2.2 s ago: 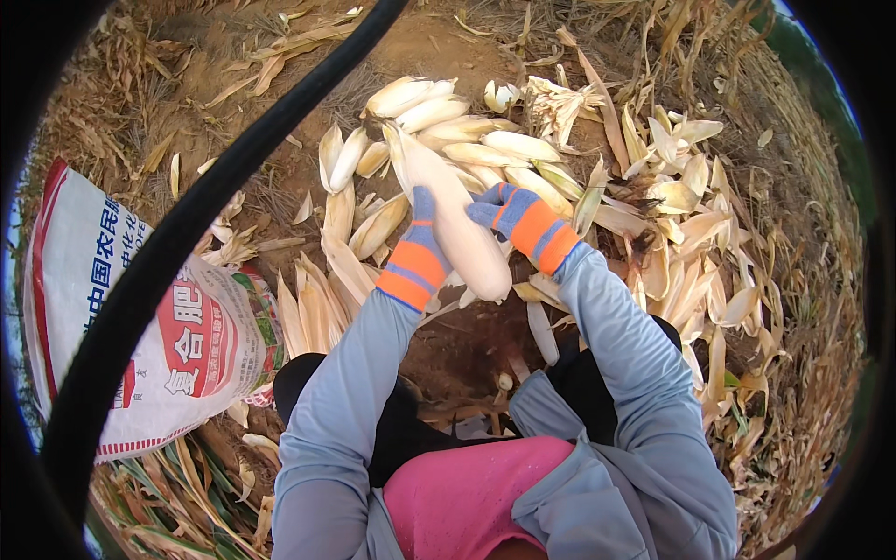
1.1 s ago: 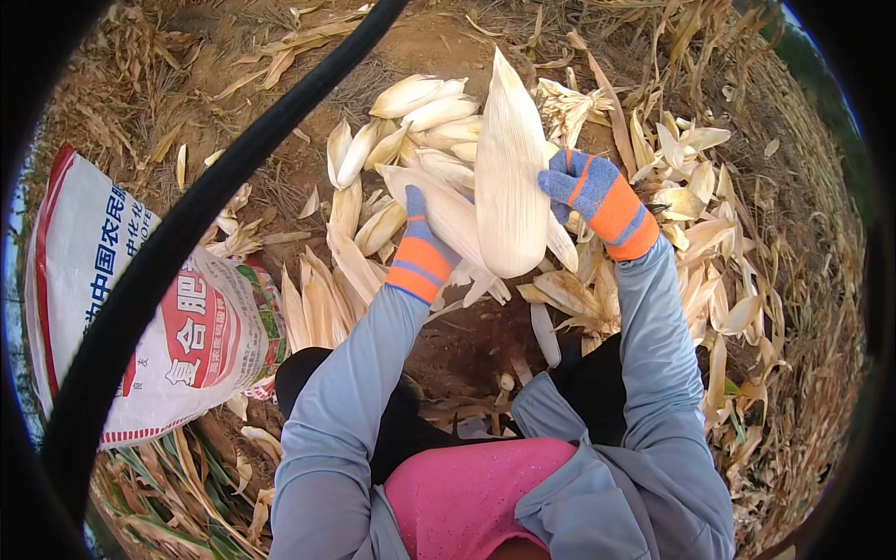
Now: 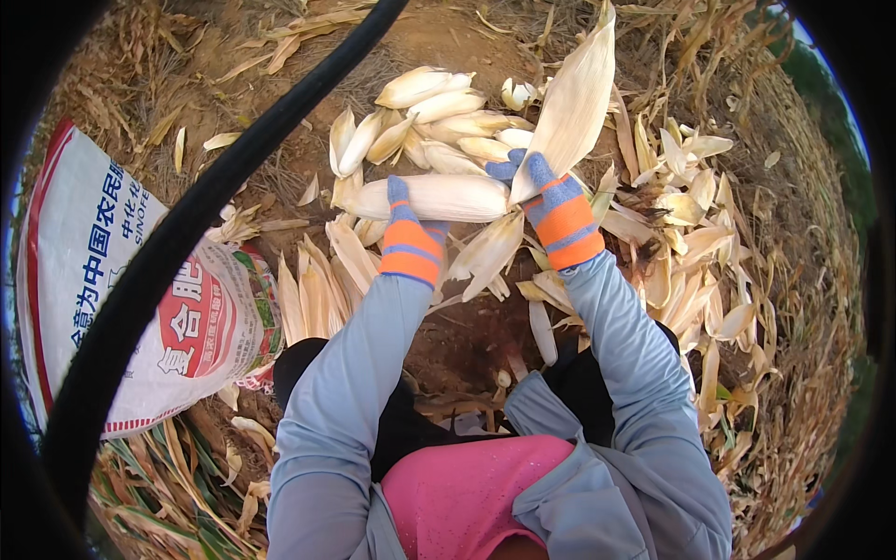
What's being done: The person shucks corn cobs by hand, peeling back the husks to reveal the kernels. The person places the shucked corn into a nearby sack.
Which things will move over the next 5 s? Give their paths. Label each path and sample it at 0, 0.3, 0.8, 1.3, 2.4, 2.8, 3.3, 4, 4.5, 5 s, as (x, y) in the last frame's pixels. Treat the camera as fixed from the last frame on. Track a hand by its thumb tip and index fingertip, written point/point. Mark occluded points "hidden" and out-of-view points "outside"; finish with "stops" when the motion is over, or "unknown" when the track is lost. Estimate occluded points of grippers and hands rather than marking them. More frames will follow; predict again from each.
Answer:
ear of corn: (427, 197) (427, 207) (412, 185) (453, 204) (434, 189) (438, 199) (407, 194) (464, 206) (464, 208) (466, 216)
broad pale corn husk leaf: (574, 105) (560, 104) (417, 282) hidden hidden hidden hidden hidden hidden hidden
bunch of corn husk leaves: hidden hidden hidden hidden (493, 167) (468, 145) (549, 131) (486, 155) (512, 150) (493, 139)
left hand: (393, 180)/(410, 181) (380, 170)/(406, 168) (353, 145)/(392, 145) (423, 170)/(444, 169) (436, 177)/(452, 171) (436, 180)/(432, 172) (350, 170)/(383, 161) (423, 158)/(463, 160) (426, 173)/(475, 180) (419, 181)/(476, 189)
right hand: (543, 157)/(516, 153) (563, 153)/(552, 169) (452, 270)/(450, 255) (484, 215)/(490, 206) (542, 165)/(510, 158) (497, 201)/(509, 181) (544, 185)/(537, 186) (485, 216)/(470, 212) (490, 208)/(489, 210) (497, 216)/(498, 216)

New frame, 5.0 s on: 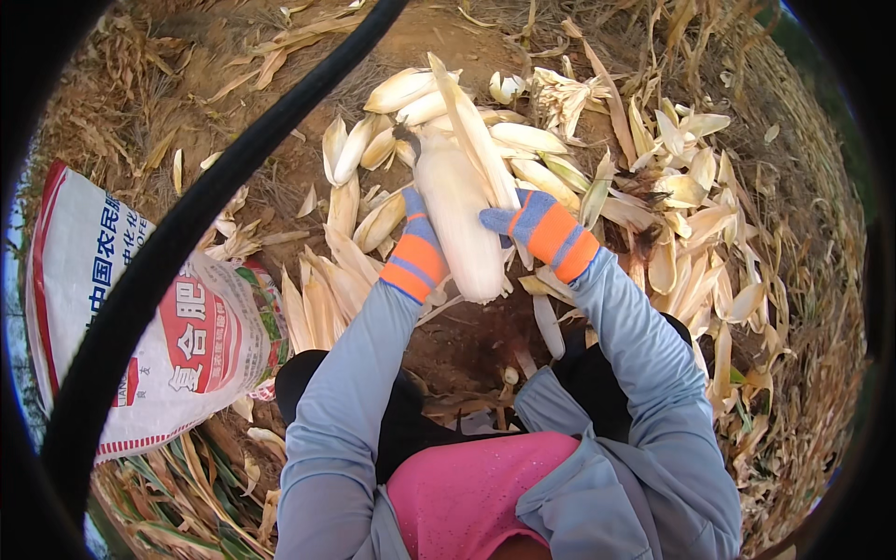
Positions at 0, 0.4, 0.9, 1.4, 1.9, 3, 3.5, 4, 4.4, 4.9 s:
ear of corn: (456, 217) (440, 207) (416, 187) (420, 200) (425, 213) (481, 213) (469, 200) (513, 170) (493, 196) (492, 204)
bunch of corn husk leaves: (476, 137) (556, 125) (445, 169) (558, 132) (439, 154) (384, 266) (383, 275) stops
left hand: (407, 185)/(467, 188) (421, 180)/(444, 174) (442, 189)/(416, 180) (400, 186)/(410, 183) (389, 156)/(423, 158) (462, 164)/(478, 169) (444, 159)/(485, 161) (469, 188)/(476, 188) (469, 180)/(495, 178) (456, 191)/(492, 190)
right hand: (484, 215)/(487, 215) (533, 177)/(522, 176) (459, 221)/(475, 193) (540, 156)/(527, 158) (480, 207)/(491, 226) (430, 270)/(435, 267) (520, 188)/(493, 202) (510, 200)/(521, 187) (533, 183)/(523, 190) (517, 202)/(522, 208)

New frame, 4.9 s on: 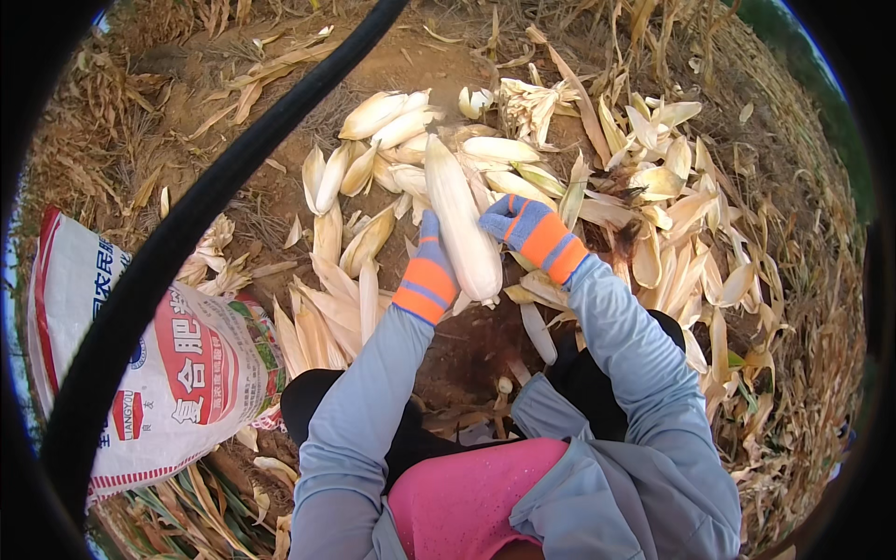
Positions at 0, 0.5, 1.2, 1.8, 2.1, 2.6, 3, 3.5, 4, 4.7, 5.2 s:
ear of corn: (463, 221) (456, 216) (401, 214) (434, 213) (436, 224) (441, 230) (454, 231) (450, 237) (444, 228) (469, 226) (475, 239)
thin inner corn husk: hidden (473, 204) (467, 182) (566, 138) (550, 131) (515, 144) (495, 154) (516, 158) (564, 236) hidden hidden
small corn husk piece: hidden hidden hidden hidden hidden hidden hidden hidden hidden (546, 177) (564, 205)
left hand: (428, 212)/(463, 207) (425, 196)/(470, 189) (415, 205)/(395, 199) (417, 199)/(437, 190) (400, 193)/(429, 185) (408, 181)/(455, 174) (423, 186)/(465, 182) (418, 187)/(471, 193) (419, 199)/(444, 192) (439, 195)/(466, 199) (464, 209)/(468, 210)
right hand: (486, 216)/(492, 222) (504, 233)/(514, 236) (485, 236)/(506, 190) (533, 179)/(515, 182) (521, 188)/(510, 200) (531, 192)/(500, 199) (518, 201)/(505, 184) (540, 185)/(534, 193) (655, 150)/(627, 145) (552, 199)/(550, 217) (575, 219)/(591, 185)

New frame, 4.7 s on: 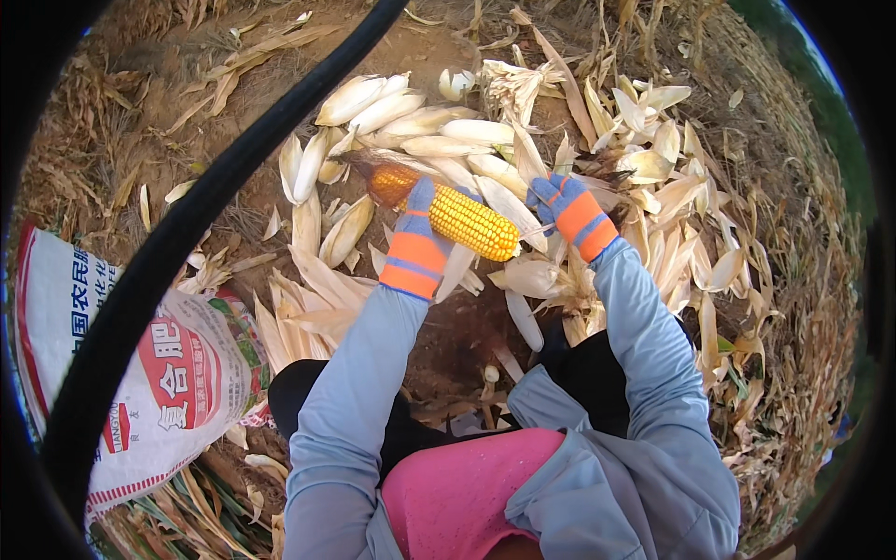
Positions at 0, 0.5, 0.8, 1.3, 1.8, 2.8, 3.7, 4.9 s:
ear of corn: (448, 213) (455, 227) (480, 225) (501, 242) (606, 150) (485, 204) (347, 264) hidden
small corn husk piece: (529, 161) (549, 190) (553, 189) (553, 189) (553, 189) hidden hidden hidden
left hand: (415, 182)/(445, 185) (442, 195)/(447, 196) (465, 185)/(468, 186) (407, 158)/(426, 163) (388, 160)/(405, 169) (508, 239)/(516, 216) (333, 251)/(392, 234) unknown
right hand: (536, 183)/(533, 202) (560, 204)/(576, 168) (500, 267)/(507, 245) (550, 264)/(534, 255) (658, 202)/(606, 197) (539, 221)/(499, 230) (491, 216)/(496, 223) (538, 187)/(537, 186)

